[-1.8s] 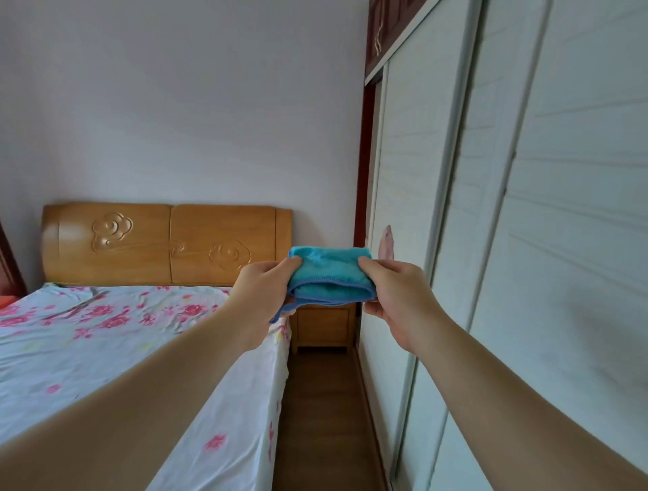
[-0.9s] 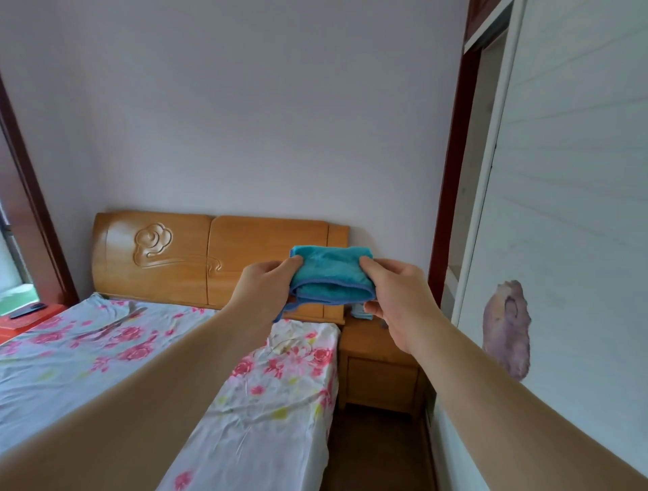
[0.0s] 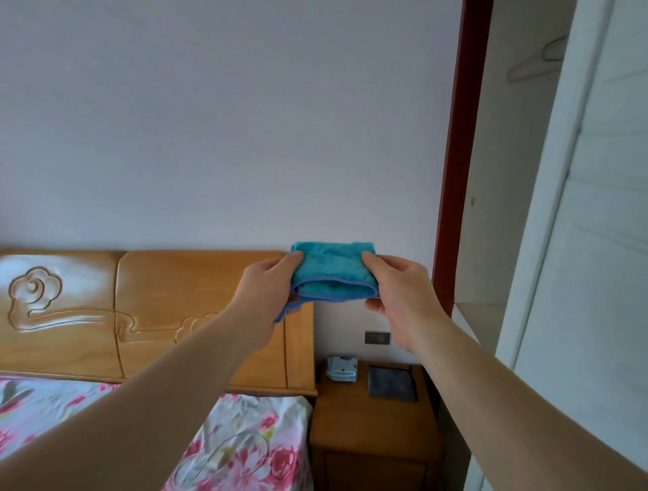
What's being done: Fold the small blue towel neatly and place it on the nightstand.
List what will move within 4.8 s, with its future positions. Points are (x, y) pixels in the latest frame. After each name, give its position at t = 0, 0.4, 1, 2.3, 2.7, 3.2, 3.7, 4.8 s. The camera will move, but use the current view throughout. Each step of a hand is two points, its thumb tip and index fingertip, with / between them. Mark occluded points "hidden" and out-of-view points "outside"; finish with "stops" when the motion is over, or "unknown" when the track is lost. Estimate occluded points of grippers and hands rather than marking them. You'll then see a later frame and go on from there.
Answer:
small blue towel: (333, 270) (345, 247) (360, 262) (363, 372) (349, 391) (341, 403) stops
left hand: (301, 252)/(309, 273) (325, 231)/(329, 245) (346, 249)/(350, 257) (352, 359)/(354, 363) (340, 381)/(341, 381) (336, 393)/(328, 387) (340, 400)/(341, 386) (354, 344)/(351, 341)
right hand: (367, 253)/(359, 256) (370, 232)/(364, 237) (376, 248)/(376, 248) (376, 363)/(376, 359) (360, 383)/(359, 377) (351, 393)/(354, 390) (340, 399)/(344, 386) (369, 347)/(377, 342)

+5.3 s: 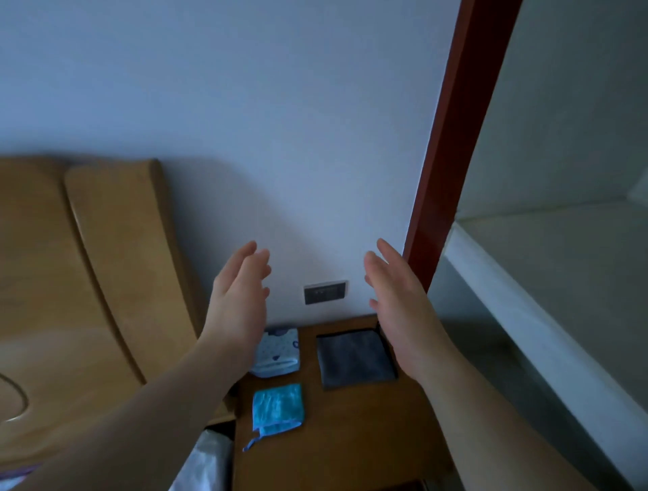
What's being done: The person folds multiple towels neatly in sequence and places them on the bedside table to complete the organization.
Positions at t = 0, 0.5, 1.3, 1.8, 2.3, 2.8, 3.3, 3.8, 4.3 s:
left hand: (256, 248)/(251, 235) outside unknown
right hand: (373, 246)/(378, 225) (303, 31)/(304, 66) unknown

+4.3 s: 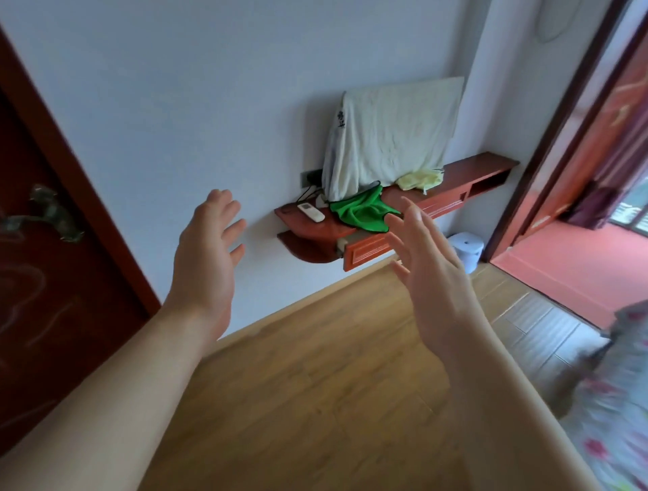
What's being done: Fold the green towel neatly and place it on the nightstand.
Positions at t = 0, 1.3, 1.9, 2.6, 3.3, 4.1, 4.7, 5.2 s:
green towel with gray back and black trim: (364, 211) (364, 211) (364, 211) (364, 211) (364, 211) (371, 208) (376, 167) (393, 119)
left hand: (213, 197)/(229, 188) (405, 99)/(406, 100) (371, 104)/(370, 105) (353, 142)/(350, 142) (350, 171)/(350, 173) (344, 198)/(344, 196) (345, 145)/(343, 145) (354, 102)/(354, 100)
right hand: (412, 208)/(392, 199) (480, 100)/(476, 103) (420, 103)/(414, 106) (393, 131)/(382, 136) (375, 168)/(369, 168) (376, 191)/(372, 188) (386, 158)/(388, 163) (402, 108)/(400, 112)

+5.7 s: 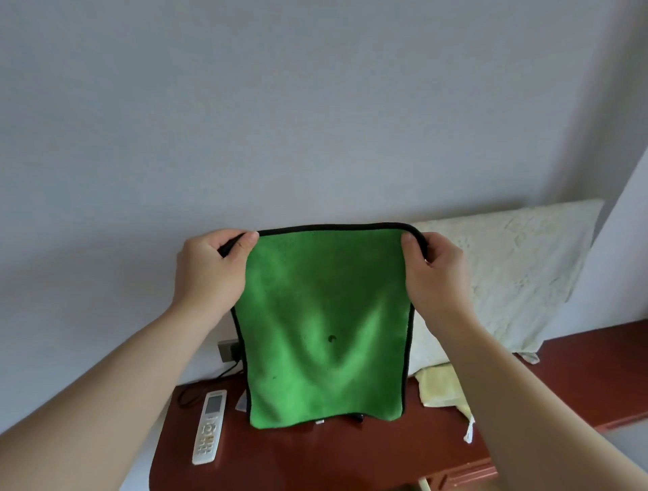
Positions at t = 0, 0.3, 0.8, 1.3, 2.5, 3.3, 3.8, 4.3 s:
green towel with gray back and black trim: (326, 324) (334, 308) (319, 287) (294, 275) (359, 289) (376, 303) (373, 329) (374, 356)
left hand: (253, 228)/(258, 234) (256, 193)/(261, 193) (284, 151)/(313, 131) (304, 160)/(333, 126) (329, 203)/(319, 213) (375, 176)/(369, 181) (371, 190)/(353, 206) (354, 307)/(307, 295)
right hand: (409, 233)/(406, 258) (407, 187)/(428, 226) (330, 152)/(344, 196) (336, 135)/(320, 165) (391, 206)/(375, 197) (366, 256)/(363, 249) (388, 236)/(379, 231) (408, 245)/(405, 252)

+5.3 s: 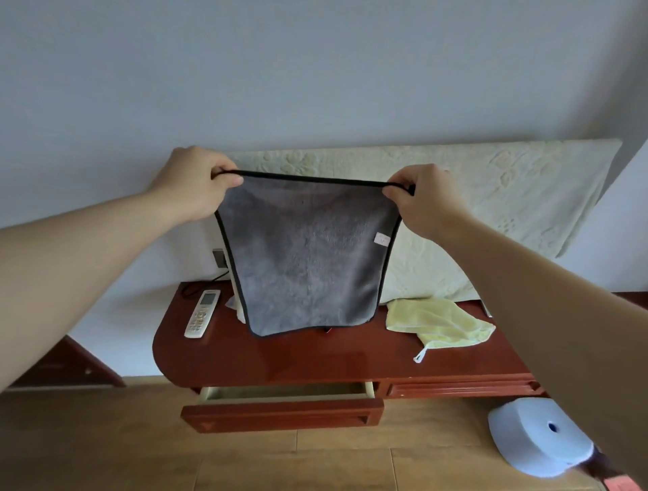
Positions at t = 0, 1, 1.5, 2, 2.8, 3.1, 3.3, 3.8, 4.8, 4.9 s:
green towel with gray back and black trim: (309, 253) (263, 419) (259, 287) (258, 332) (254, 380) (257, 380) (262, 375) (275, 367) stops
left hand: (238, 177)/(236, 178) (203, 364)/(210, 365) (200, 215)/(206, 215) (192, 328)/(195, 330) (198, 371)/(197, 373) (210, 353)/(212, 355) (216, 343)/(221, 341) (233, 332)/(231, 338) (247, 340)/(238, 342) (245, 339)/(237, 344)
right hand: (391, 187)/(386, 193) (351, 364)/(347, 369) (353, 225)/(347, 226) (340, 318)/(337, 321) (328, 371)/(327, 372) (327, 355)/(325, 360) (326, 339)/(323, 341) (329, 328)/(327, 330) stops

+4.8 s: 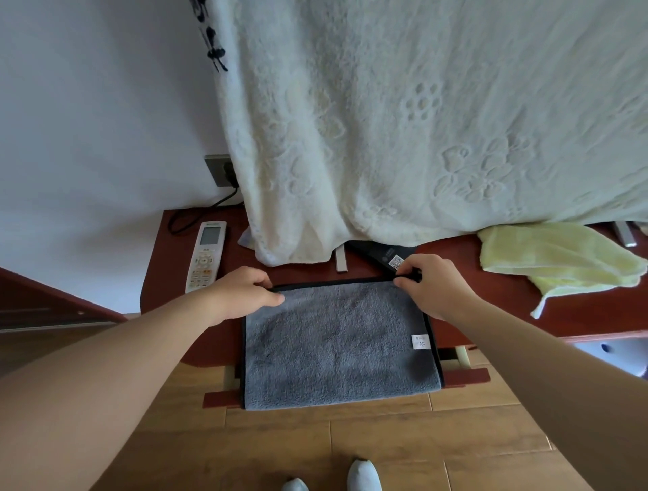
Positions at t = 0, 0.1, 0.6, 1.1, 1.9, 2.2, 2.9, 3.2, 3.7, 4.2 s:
green towel with gray back and black trim: (339, 343) (340, 343) (338, 321) (331, 301) (331, 305) (331, 305) (331, 305) (331, 305) (326, 317) (337, 300)
left hand: (283, 297)/(271, 302) (280, 297)/(270, 304) (280, 272)/(270, 265) (268, 264)/(257, 254) (296, 307)/(279, 270) (395, 340)/(382, 307) (267, 307)/(244, 292) (252, 316)/(225, 309) (257, 327)/(230, 331) (250, 336)/(246, 349)
right hand: (399, 278)/(398, 277) (400, 276)/(399, 274) (407, 256)/(405, 256) (386, 269)/(390, 239) (357, 313)/(361, 283) (408, 275)/(422, 260) (397, 261)/(400, 256) (278, 287)/(271, 265) (268, 271)/(241, 256) (260, 265)/(245, 270)

